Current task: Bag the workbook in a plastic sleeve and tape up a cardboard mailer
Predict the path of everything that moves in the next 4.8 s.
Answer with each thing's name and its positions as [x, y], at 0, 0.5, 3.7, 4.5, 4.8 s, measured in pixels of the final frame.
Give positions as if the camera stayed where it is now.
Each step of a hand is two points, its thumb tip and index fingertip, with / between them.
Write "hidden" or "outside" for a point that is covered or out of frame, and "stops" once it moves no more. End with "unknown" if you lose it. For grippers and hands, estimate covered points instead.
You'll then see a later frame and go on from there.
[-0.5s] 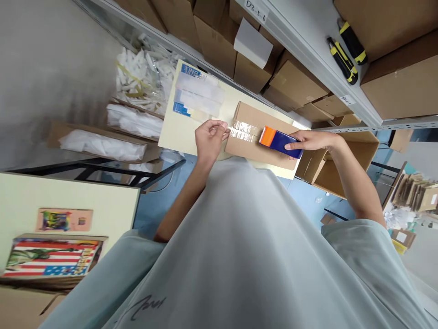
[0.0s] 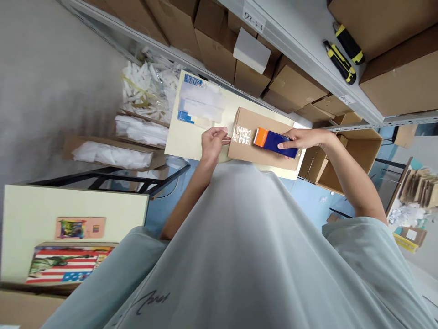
orange and blue tape dispenser: [276, 143] [277, 145] [319, 165] [303, 160] [310, 155]
left hand: [228, 128]/[225, 130] [258, 130]/[248, 110] [262, 164]/[251, 133] [259, 169]/[259, 133] [247, 166]/[254, 131]
right hand: [277, 153]/[287, 157] [280, 155]/[290, 158] [330, 149]/[338, 163] [307, 168]/[310, 170] [313, 161]/[314, 162]

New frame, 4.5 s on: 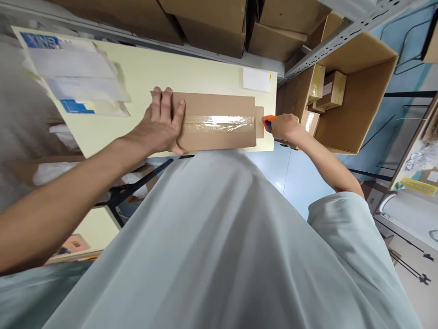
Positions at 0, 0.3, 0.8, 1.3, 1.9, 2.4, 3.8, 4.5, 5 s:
orange and blue tape dispenser: [272, 124] [273, 114] outside hidden hidden hidden hidden hidden hidden
brown cardboard mailer box: [215, 122] [215, 122] [215, 122] [215, 122] [207, 124] [207, 122] [196, 108] [187, 94] [189, 97]
left hand: [200, 153]/[178, 100] [176, 155]/[160, 98] unknown
right hand: [272, 135]/[277, 136] [270, 124]/[276, 125] outside unknown

